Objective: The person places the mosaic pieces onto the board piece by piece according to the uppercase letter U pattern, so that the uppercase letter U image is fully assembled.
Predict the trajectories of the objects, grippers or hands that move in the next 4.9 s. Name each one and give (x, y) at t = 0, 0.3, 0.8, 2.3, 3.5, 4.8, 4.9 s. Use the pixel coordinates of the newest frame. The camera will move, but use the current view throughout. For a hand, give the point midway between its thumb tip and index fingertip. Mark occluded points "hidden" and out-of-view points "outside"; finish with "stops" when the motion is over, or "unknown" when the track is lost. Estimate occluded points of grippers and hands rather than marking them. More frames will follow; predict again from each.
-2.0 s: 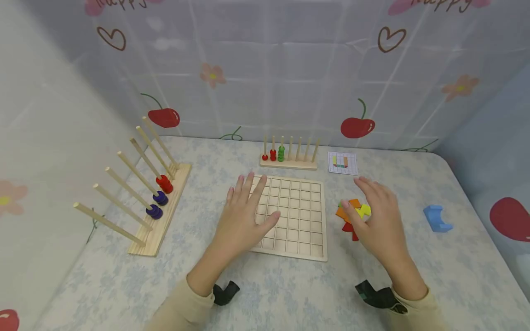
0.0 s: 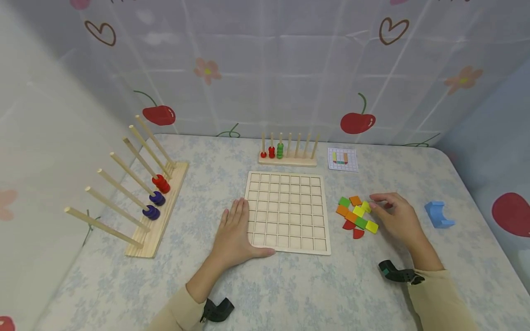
yellow square tile: (366, 207) (366, 206) (368, 205) (265, 185) stops
right hand: (372, 200) (370, 204) (371, 205) (268, 183) (285, 187) (361, 207) (361, 208)

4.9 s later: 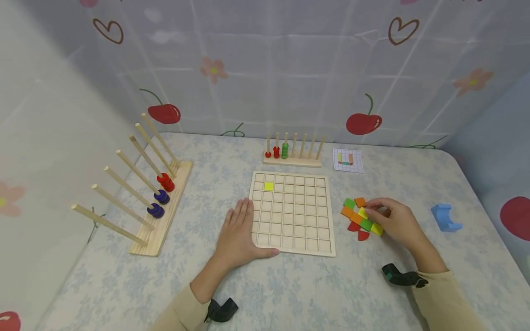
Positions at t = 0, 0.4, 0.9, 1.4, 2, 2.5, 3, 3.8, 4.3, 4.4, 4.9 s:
yellow square tile: (363, 213) (363, 213) (365, 211) (341, 201) (292, 194) (268, 194) stops
right hand: (367, 209) (367, 212) (367, 213) (344, 201) (294, 192) (271, 192) (268, 193) (272, 197) (307, 200) (318, 202) (370, 216)

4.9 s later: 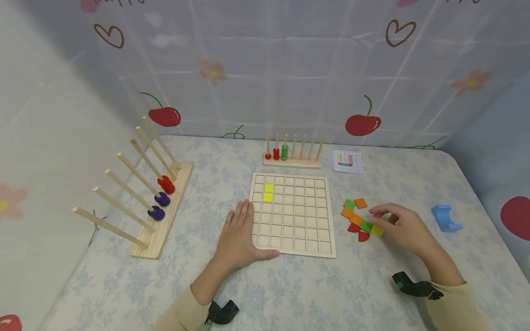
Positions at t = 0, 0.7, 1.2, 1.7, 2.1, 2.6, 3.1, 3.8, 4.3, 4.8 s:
yellow square tile: (378, 231) (377, 229) (378, 228) (381, 227) (366, 216) (315, 208) (280, 206) (267, 206) stops
right hand: (370, 216) (379, 223) (377, 231) (381, 229) (367, 216) (318, 207) (282, 204) (268, 204) (268, 206) (278, 209)

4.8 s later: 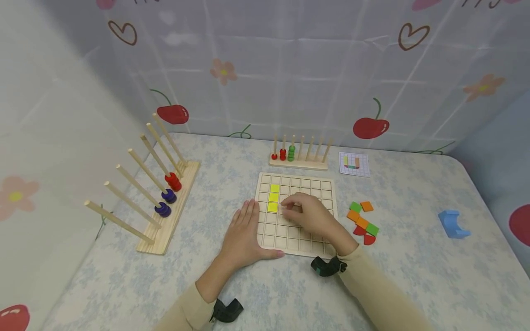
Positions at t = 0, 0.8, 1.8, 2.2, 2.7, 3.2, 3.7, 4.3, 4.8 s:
red quarter-circle tile: (359, 231) (359, 231) (360, 230) (361, 231) (356, 226) (327, 212) (300, 210) (273, 213) (271, 212)
right hand: (284, 210) (351, 222) (359, 232) (360, 234) (357, 229) (326, 213) (299, 212) (273, 214) (271, 217)

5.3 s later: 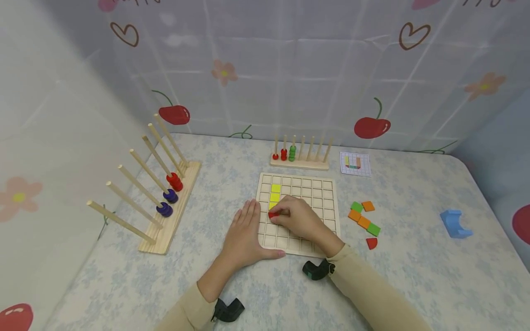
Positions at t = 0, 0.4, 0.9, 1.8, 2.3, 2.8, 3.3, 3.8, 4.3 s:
green square tile: (373, 229) (373, 229) (373, 229) (373, 229) (373, 229) (373, 229) (373, 227) (374, 229) (355, 220)
right hand: (272, 218) (273, 220) (281, 215) (363, 221) (375, 225) (376, 227) (375, 228) (375, 229) (356, 220)

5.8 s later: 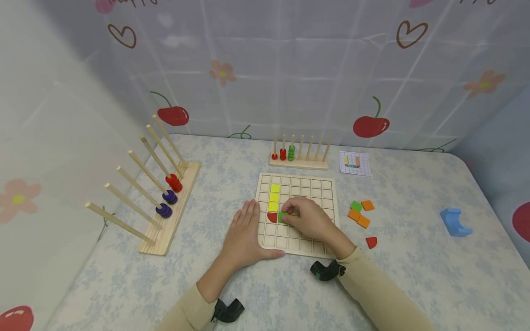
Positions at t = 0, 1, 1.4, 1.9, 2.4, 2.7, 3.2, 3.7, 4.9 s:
green square tile: (356, 206) (356, 206) (356, 206) (355, 205) (355, 206) (356, 205) (352, 203) (317, 210) (295, 219)
right hand: (284, 217) (300, 211) (336, 204) (359, 205) (358, 205) (357, 206) (354, 203) (319, 208) (295, 219)

